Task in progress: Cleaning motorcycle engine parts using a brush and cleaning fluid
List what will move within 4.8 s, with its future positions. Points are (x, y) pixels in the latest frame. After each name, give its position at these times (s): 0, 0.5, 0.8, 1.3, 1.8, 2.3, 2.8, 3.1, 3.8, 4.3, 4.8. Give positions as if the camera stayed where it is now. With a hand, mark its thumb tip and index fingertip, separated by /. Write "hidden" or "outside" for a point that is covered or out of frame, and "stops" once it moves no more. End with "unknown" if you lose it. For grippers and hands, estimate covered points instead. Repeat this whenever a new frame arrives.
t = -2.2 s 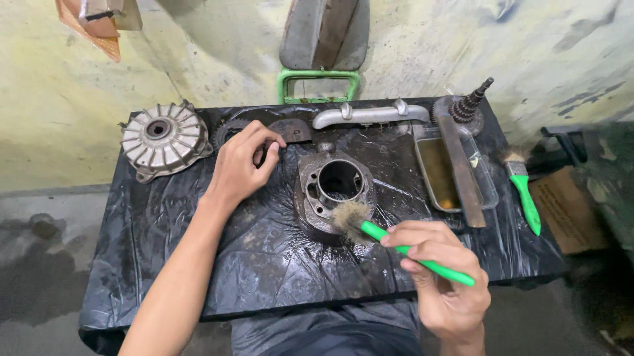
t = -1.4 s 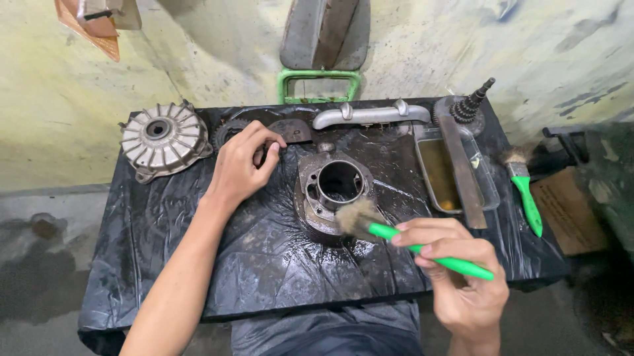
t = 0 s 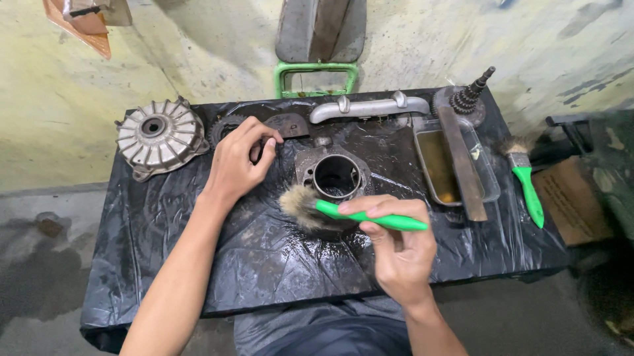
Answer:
green-handled brush with frayed bristles: (352, 214) (400, 231) (353, 217) (296, 234) (268, 187) (273, 223) (374, 258) (349, 267) (433, 201) (420, 199) (422, 213)
left hand: (272, 140)/(278, 143) (270, 139)/(276, 142) (268, 137)/(276, 139) (246, 127)/(251, 122) (249, 125)/(254, 120) (248, 126)/(254, 121) (248, 128)/(255, 124) stops
right hand: (367, 221)/(375, 217) (424, 244)/(435, 239) (369, 226)/(379, 221) (294, 257)/(293, 252) (264, 208)/(247, 201) (279, 254)/(256, 235) (378, 257)/(372, 254) (350, 275)/(347, 273) (444, 206)/(451, 211) (429, 208)/(432, 218) (437, 222)/(429, 230)

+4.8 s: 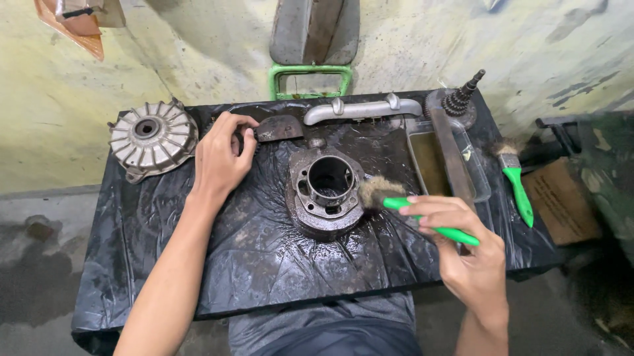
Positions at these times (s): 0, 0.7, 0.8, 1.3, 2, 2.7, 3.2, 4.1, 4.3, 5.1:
green-handled brush with frayed bristles: (416, 213) (413, 180) (394, 160) (333, 128) (310, 114) (284, 170) (275, 200) (313, 252) (386, 245) (403, 240)
right hand: (431, 222)/(423, 230) (415, 191)/(426, 200) (397, 169)/(408, 175) (339, 127)/(342, 128) (308, 109)/(313, 99) (280, 161)/(282, 155) (269, 204)/(276, 196) (313, 264)/(311, 258) (391, 245)/(388, 239) (416, 237)/(416, 232)

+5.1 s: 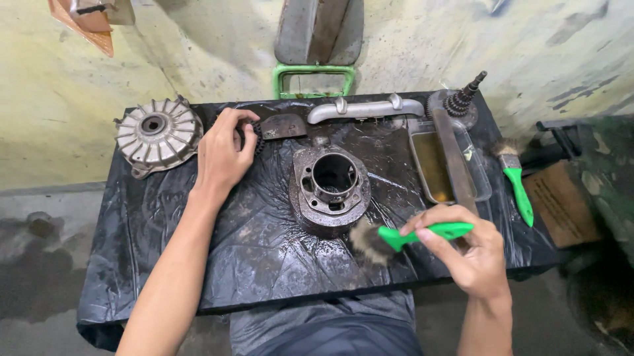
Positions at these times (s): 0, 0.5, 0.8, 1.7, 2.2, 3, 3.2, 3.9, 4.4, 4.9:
green-handled brush with frayed bristles: (407, 236) (418, 212) (404, 233) (396, 238) (408, 182) (435, 197) (432, 197) (428, 193) (425, 189) (436, 206)
right hand: (420, 233)/(420, 228) (426, 216)/(426, 215) (413, 235)/(415, 232) (412, 243)/(411, 242) (419, 188)/(418, 192) (468, 191)/(475, 193) (468, 188)/(479, 192) (461, 188)/(469, 191) (459, 187)/(467, 188) (475, 189)/(482, 191)

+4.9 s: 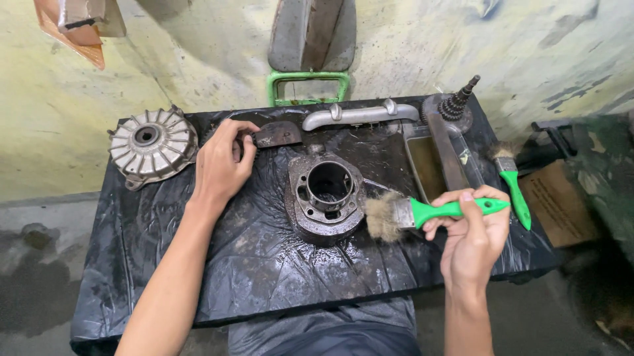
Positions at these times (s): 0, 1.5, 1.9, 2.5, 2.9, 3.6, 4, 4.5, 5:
green-handled brush with frayed bristles: (433, 212) (412, 190) (410, 179) (392, 170) (393, 168) (397, 169) (399, 164) (423, 189) (400, 249)
right hand: (471, 195)/(478, 196) (436, 164)/(436, 157) (429, 147)/(428, 139) (388, 133)/(379, 126) (394, 128)/(386, 117) (395, 126)/(385, 112) (399, 122)/(389, 108) (445, 165)/(452, 154) (406, 248)/(417, 229)

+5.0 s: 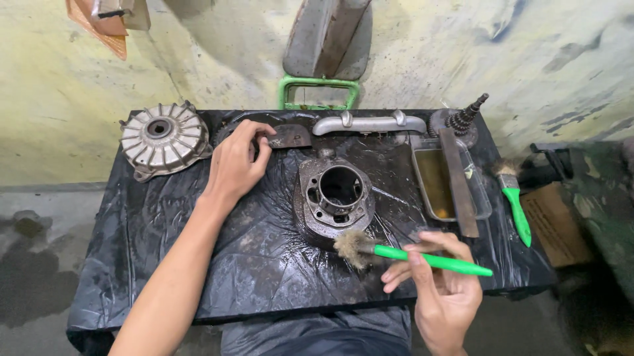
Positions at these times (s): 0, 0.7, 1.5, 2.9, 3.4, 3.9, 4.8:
green-handled brush with frayed bristles: (408, 256) (423, 236) (406, 255) (408, 262) (383, 264) (412, 247) (365, 275)
right hand: (414, 255)/(425, 237) (439, 249)/(432, 237) (409, 272)/(411, 255) (416, 271)/(404, 254) (394, 274)/(379, 260) (423, 258)/(411, 241) (374, 293)/(369, 269)

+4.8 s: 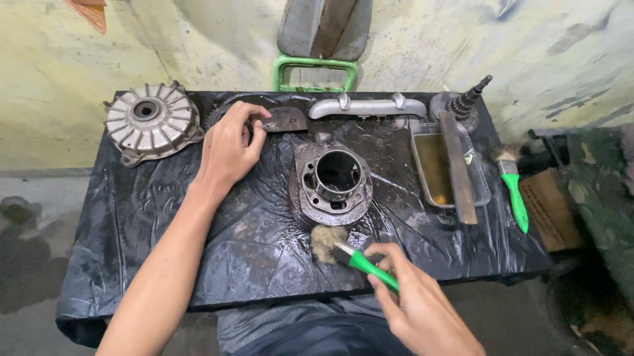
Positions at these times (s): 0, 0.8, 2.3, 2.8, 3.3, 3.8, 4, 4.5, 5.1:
green-handled brush with frayed bristles: (361, 263) (270, 232) (254, 235) (258, 211) (250, 166) (452, 107) (466, 120) (491, 170) (507, 211)
left hand: (257, 123)/(266, 119) (248, 120)/(257, 113) (250, 118)/(258, 112) (251, 118)/(258, 112) (252, 119)/(258, 110) (275, 132)/(283, 126) (317, 155)/(314, 150) (372, 175)/(337, 175) (360, 184)/(344, 185)
right hand: (370, 281)/(365, 256) (277, 236)/(255, 218) (278, 228)/(225, 218) (261, 218)/(243, 209) (256, 167)/(230, 146) (461, 110)/(501, 88) (478, 116)/(513, 107) (507, 168)/(537, 166) (527, 214)/(556, 215)

